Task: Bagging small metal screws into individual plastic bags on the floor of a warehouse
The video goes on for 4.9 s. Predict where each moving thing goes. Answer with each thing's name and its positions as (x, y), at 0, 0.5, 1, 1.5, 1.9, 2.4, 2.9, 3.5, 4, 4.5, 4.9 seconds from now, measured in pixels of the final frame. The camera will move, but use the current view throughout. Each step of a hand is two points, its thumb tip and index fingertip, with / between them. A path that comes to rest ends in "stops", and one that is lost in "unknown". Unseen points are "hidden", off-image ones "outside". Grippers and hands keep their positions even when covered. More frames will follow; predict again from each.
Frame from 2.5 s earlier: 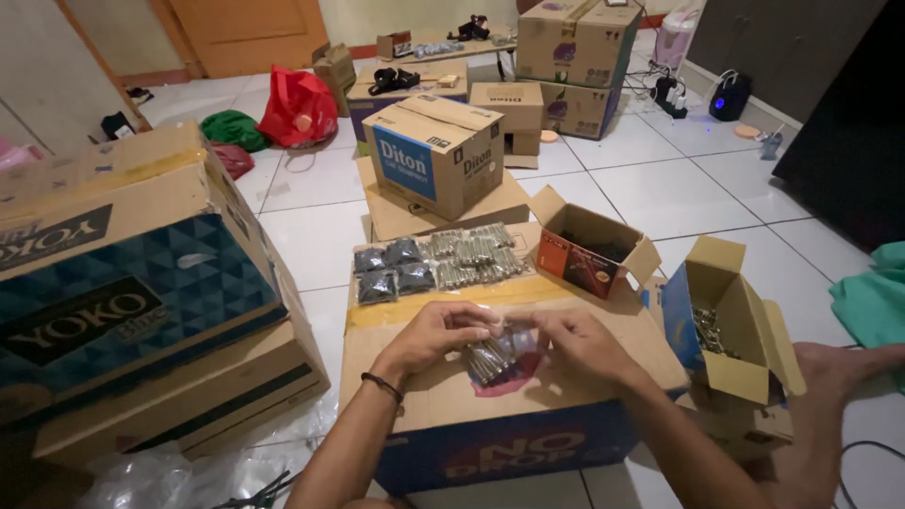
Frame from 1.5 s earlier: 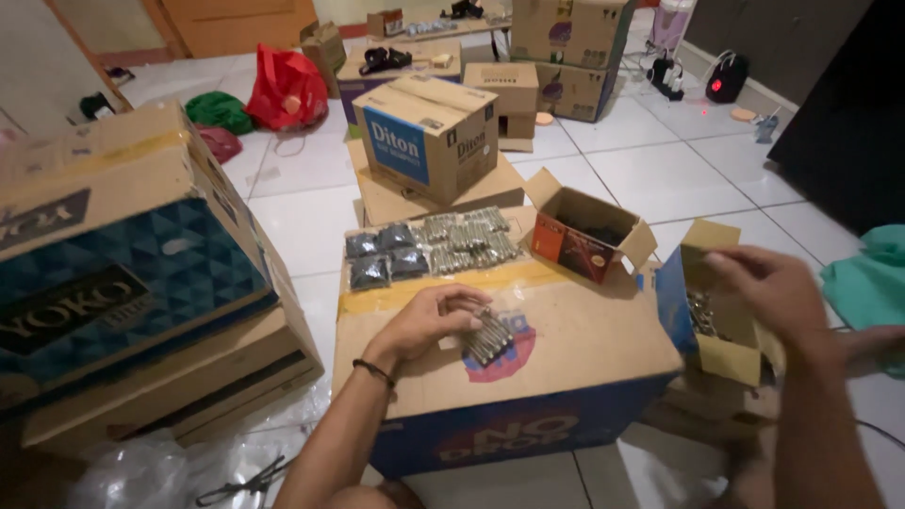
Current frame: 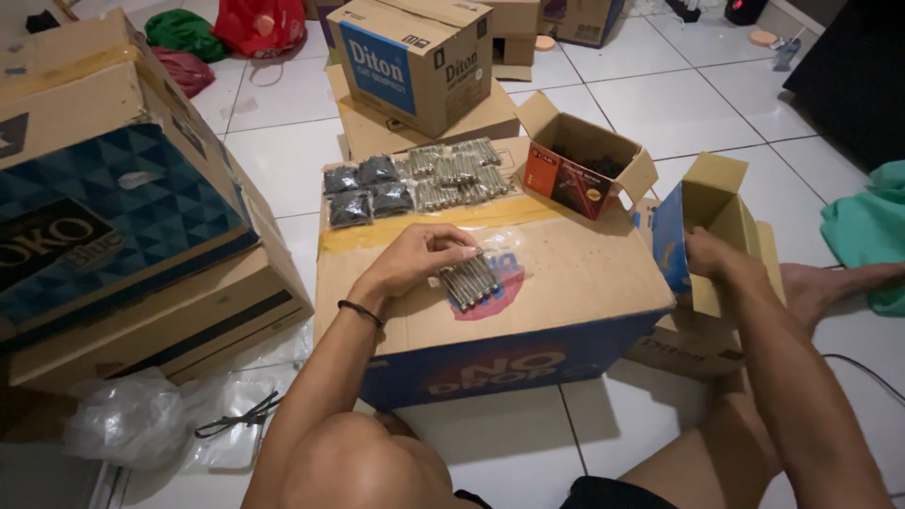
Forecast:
silver metal screw: hidden hidden (706, 233) (715, 220) (589, 235) (515, 249) (499, 256) hidden hidden hidden hidden
left hand: (472, 253)/(476, 252) (477, 249)/(480, 251) (477, 250)/(482, 250) (478, 254)/(482, 251) (477, 256)/(482, 241) (479, 258)/(484, 240) (478, 259)/(484, 240) (488, 262)/(494, 247) (486, 260)/(491, 246) stops
right hand: (665, 260)/(665, 242) (686, 274)/(673, 259) (711, 244)/(717, 223) (715, 215)/(728, 208) (596, 228)/(619, 198) (518, 252)/(519, 235) (522, 246)/(523, 275) (525, 263)/(517, 265) (708, 271)/(698, 241) (677, 279)/(669, 237) (687, 251)/(693, 224)

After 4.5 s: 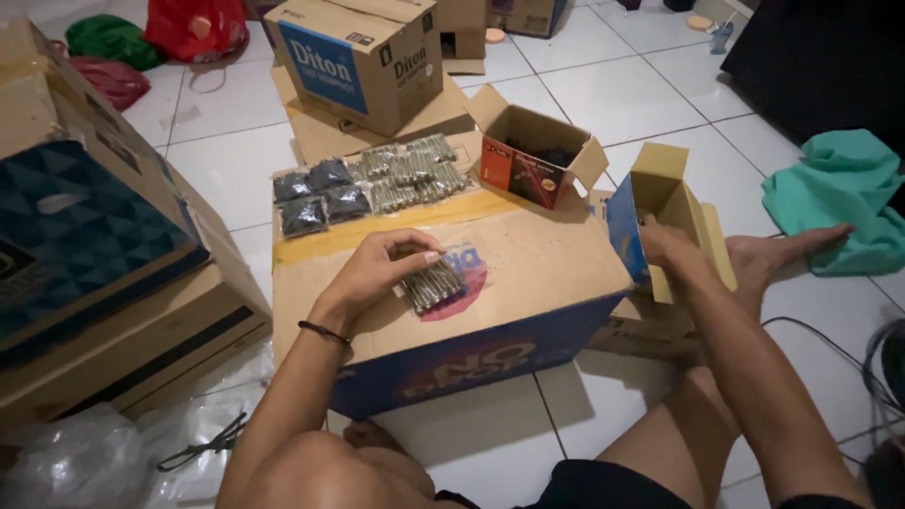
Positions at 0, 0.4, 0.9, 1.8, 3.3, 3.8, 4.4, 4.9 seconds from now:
clear bag filled with silver screws: (434, 283) (432, 283) (432, 281) (435, 282) (440, 281) (439, 276) (444, 265) (453, 270)
silver metal screw: hidden hidden (653, 206) (482, 244) (459, 258) hidden hidden hidden
right hand: (630, 262)/(620, 222) (638, 233)/(642, 207) (655, 210)/(654, 194) (483, 231)/(495, 213) (468, 257)/(459, 234) (479, 245)/(495, 206) (464, 250)/(463, 236) (463, 255)/(463, 239)

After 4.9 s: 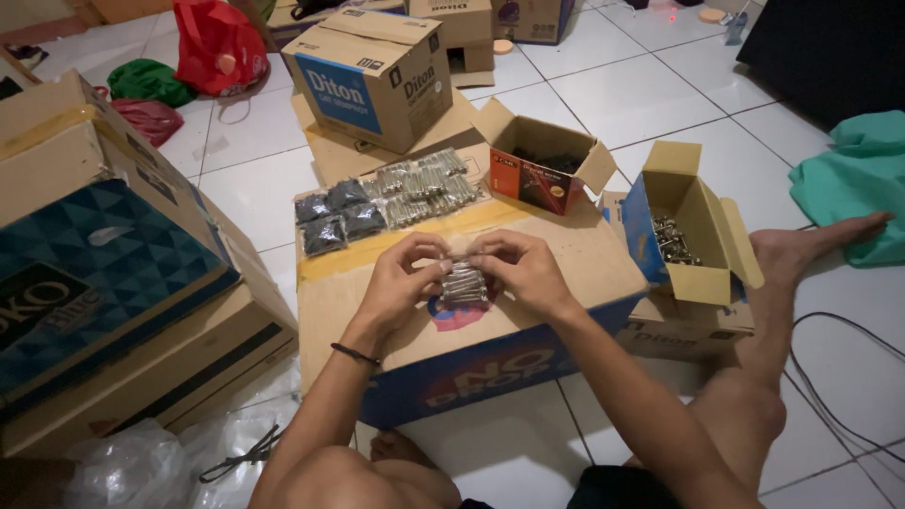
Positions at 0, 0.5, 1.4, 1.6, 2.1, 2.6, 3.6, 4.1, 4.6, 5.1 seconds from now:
clear bag filled with silver screws: (462, 280) (458, 273) (463, 268) (463, 271) (467, 268) (468, 268) (425, 195) (421, 193) (426, 190) (435, 192)
left hand: (451, 266)/(446, 246) (444, 266)/(446, 267) (461, 264)/(457, 256) (466, 268)/(457, 260) (473, 277)/(462, 253) (464, 271)/(458, 265) (396, 232)/(406, 237) (398, 233)/(406, 237) (394, 206)/(395, 202) (417, 200)/(435, 173)
right hand: (470, 264)/(469, 248) (462, 272)/(472, 252) (476, 257)/(474, 248) (475, 257)/(471, 252) (475, 260)/(472, 250) (474, 257)/(475, 250) (421, 197)/(419, 195) (419, 212)/(414, 190) (423, 216)/(424, 189) (431, 214)/(425, 176)

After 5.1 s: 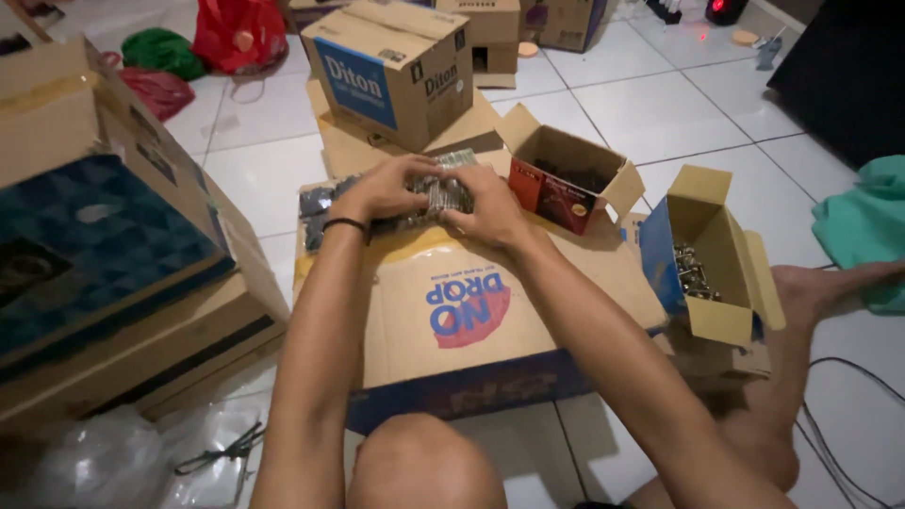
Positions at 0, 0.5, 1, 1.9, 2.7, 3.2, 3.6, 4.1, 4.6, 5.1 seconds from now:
clear bag filled with silver screws: (447, 194) (439, 183) (429, 189) (456, 173) stops
small empty clear plastic bag: hidden hidden hidden hidden hidden (282, 395) (194, 363) (427, 231) (449, 200) (429, 219)
left hand: (427, 201)/(448, 175) (423, 196)/(429, 174) (412, 215)/(417, 189) (253, 342)/(246, 330) (255, 444)/(230, 422) (297, 411)/(298, 410) (219, 378)/(202, 373) (436, 242)/(425, 199) (446, 200)/(446, 180) (433, 228)/(434, 203)
right hand: (441, 217)/(438, 177) (445, 202)/(447, 172) (448, 198)/(442, 179) (523, 310)/(516, 288) (516, 306)/(509, 287) (518, 301)/(512, 285) (521, 303)/(515, 283) (446, 237)/(452, 223) (458, 211)/(466, 189) (440, 233)/(437, 233)

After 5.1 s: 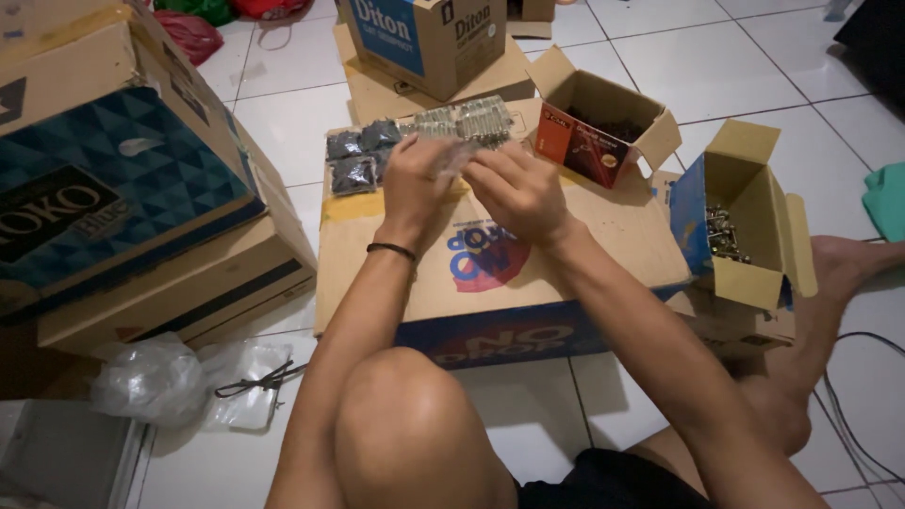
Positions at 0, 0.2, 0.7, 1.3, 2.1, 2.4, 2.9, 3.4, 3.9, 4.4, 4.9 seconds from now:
small empty clear plastic bag: (455, 158) (456, 162) (466, 160) (462, 164) (472, 168) (477, 179) stops
left hand: (458, 171)/(460, 145) (463, 168)/(462, 148) (458, 168)/(455, 156) (466, 166)/(465, 146) (464, 184)/(471, 138) (463, 158)/(469, 149) (463, 185)/(472, 154) (459, 194)/(461, 174) (477, 202)/(467, 170) stops
right hand: (465, 170)/(462, 170) (468, 171)/(467, 160) (473, 165)/(481, 159) (462, 190)/(467, 133) (462, 198)/(449, 179) (453, 222)/(450, 194) (463, 187)/(452, 183) (735, 152)/(741, 137) (686, 211)/(701, 196) (700, 234)/(691, 214) (694, 231)/(689, 213)

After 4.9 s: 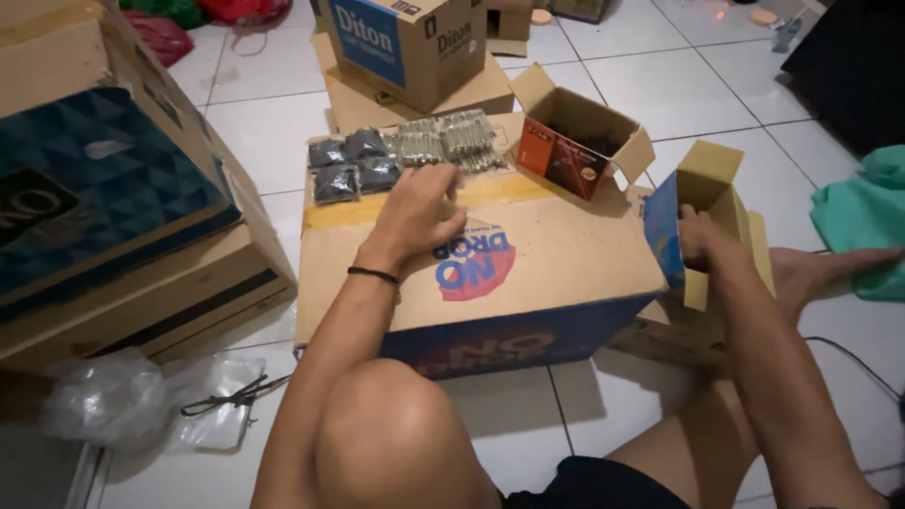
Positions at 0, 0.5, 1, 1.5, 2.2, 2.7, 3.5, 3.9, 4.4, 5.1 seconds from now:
small empty clear plastic bag: (461, 195) (462, 192) (464, 190) (463, 187) (462, 188) (472, 188) (487, 213) (483, 198) (511, 194) (507, 198)
silver metal screw: hidden hidden hidden hidden (706, 209) (556, 200) (510, 201) (489, 201) (497, 200) (491, 211)
left hand: (467, 216)/(458, 188) (465, 216)/(461, 186) (468, 213)/(458, 185) (463, 207)/(458, 193) (470, 205)/(465, 181) (484, 202)/(477, 172) (484, 213)/(483, 186) (469, 208)/(465, 129) (499, 209)/(495, 194) (494, 201)/(492, 190)
right hand: (667, 245)/(661, 228) (667, 253)/(662, 230) (685, 260)/(689, 259) (677, 227)/(687, 228) (705, 210)/(719, 196) (567, 190)/(598, 171) (464, 239)/(464, 198) (518, 194)/(497, 183) (516, 196)/(500, 179) (526, 207)/(506, 189)

